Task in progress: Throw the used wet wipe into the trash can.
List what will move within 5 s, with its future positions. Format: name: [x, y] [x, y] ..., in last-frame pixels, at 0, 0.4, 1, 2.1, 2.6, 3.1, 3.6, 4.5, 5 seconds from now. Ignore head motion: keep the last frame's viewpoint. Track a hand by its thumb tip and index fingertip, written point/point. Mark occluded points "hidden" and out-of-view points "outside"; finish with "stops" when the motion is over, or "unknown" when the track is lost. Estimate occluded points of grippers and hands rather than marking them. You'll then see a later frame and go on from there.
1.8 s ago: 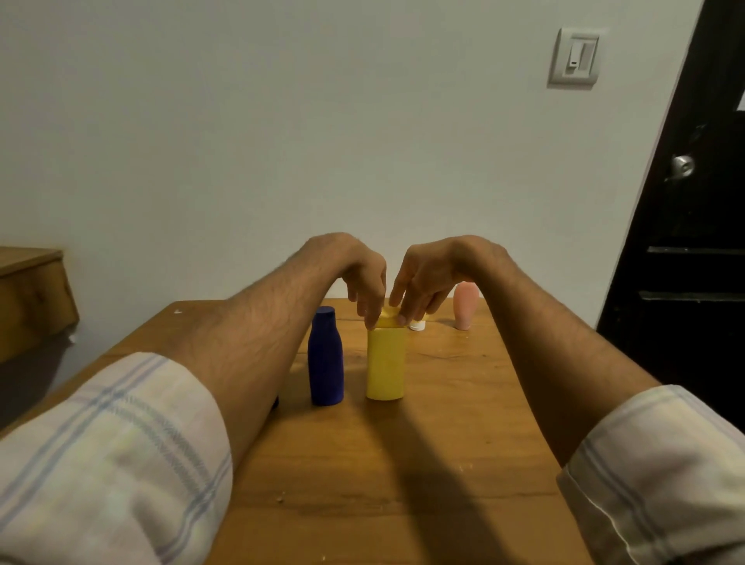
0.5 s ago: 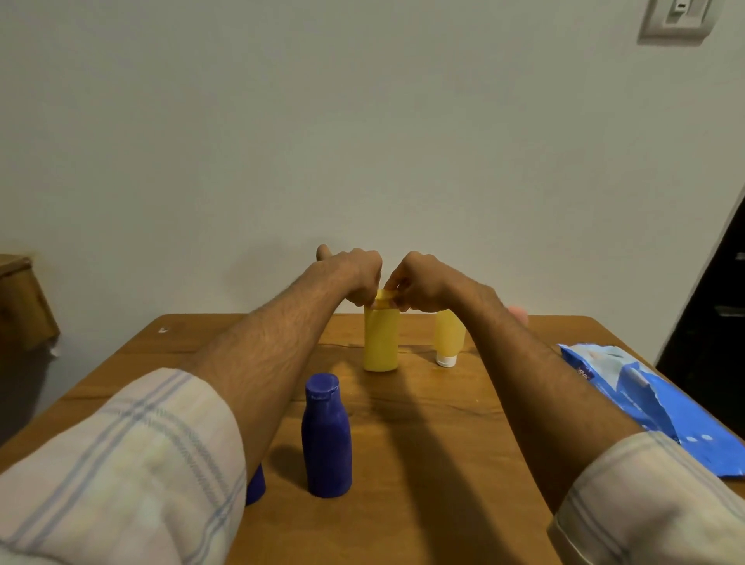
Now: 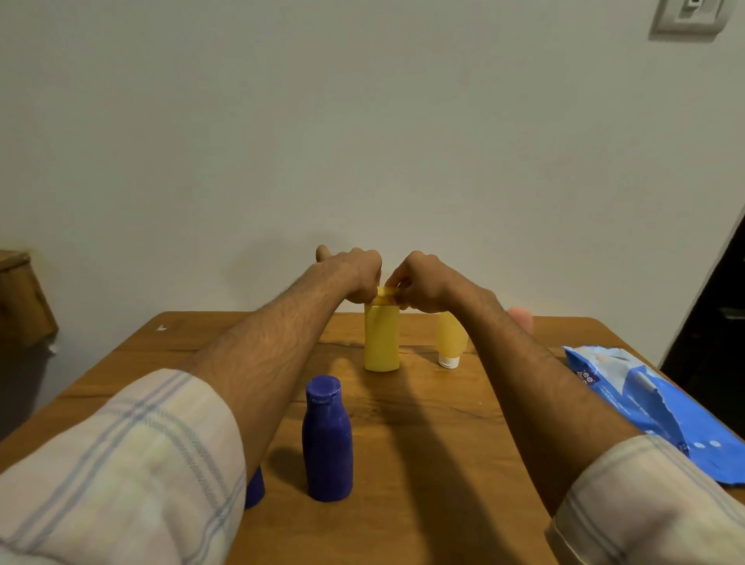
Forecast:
slim blue bottle: [327, 440] [327, 440] [327, 440] [327, 440] [329, 440] [327, 381] [313, 336] stops
left hand: [370, 293]/[372, 280] [371, 291]/[374, 279] [373, 292]/[374, 280] [291, 352]/[317, 340] [322, 404]/[326, 374] [325, 338]/[320, 319] [313, 300]/[309, 284] [309, 302]/[309, 284] [302, 299]/[302, 265]
right hand: [392, 296]/[388, 288] [394, 295]/[390, 287] [393, 300]/[390, 286] [343, 362]/[334, 340] [320, 394]/[329, 378] [323, 327]/[321, 324] [315, 294]/[316, 289] [309, 295]/[308, 284] [309, 291]/[315, 269]

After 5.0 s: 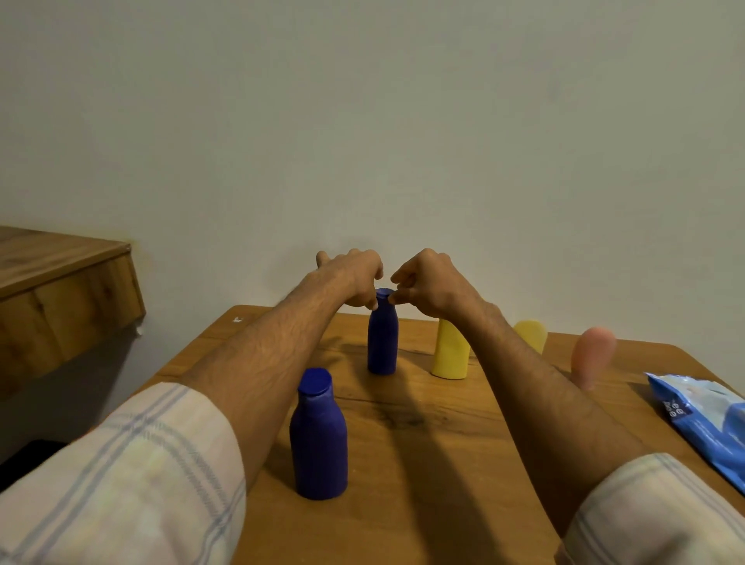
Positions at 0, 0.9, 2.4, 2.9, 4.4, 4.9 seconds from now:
wide blue bottle: [318, 436] [318, 436] [312, 339] [312, 338] [311, 334] [320, 350]
left hand: [380, 303]/[378, 270] [275, 353]/[306, 339] [308, 324]/[317, 298] [308, 322]/[318, 296] [301, 312]/[311, 263] [359, 319]/[369, 297]
right hand: [389, 295]/[394, 274] [361, 368]/[347, 337] [312, 305]/[319, 304] [312, 302]/[317, 299] [313, 299]/[328, 275] [367, 321]/[375, 298]

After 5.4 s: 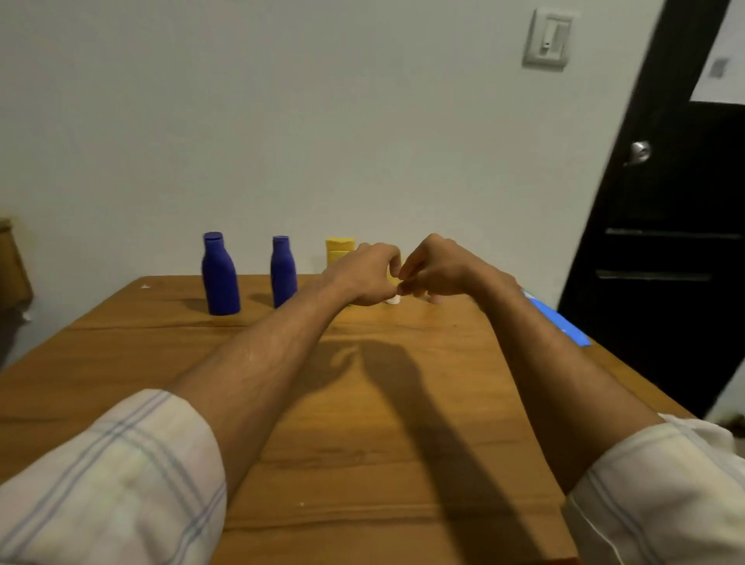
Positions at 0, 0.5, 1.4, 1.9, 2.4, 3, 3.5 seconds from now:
crumpled white wet wipe: hidden [684, 435] [697, 435] [622, 343] [635, 292] [683, 351] [677, 423]
left hand: [398, 289]/[399, 273] [560, 349]/[568, 333] [667, 398]/[657, 395] [613, 322]/[607, 324] [619, 281]/[617, 279] [678, 335]/[674, 332] [672, 402]/[667, 397]
right hand: [399, 287]/[399, 282] [573, 354]/[567, 338] [674, 417]/[660, 402] [601, 334]/[598, 330] [616, 293]/[610, 290] [675, 348]/[676, 341] [670, 413]/[672, 408]

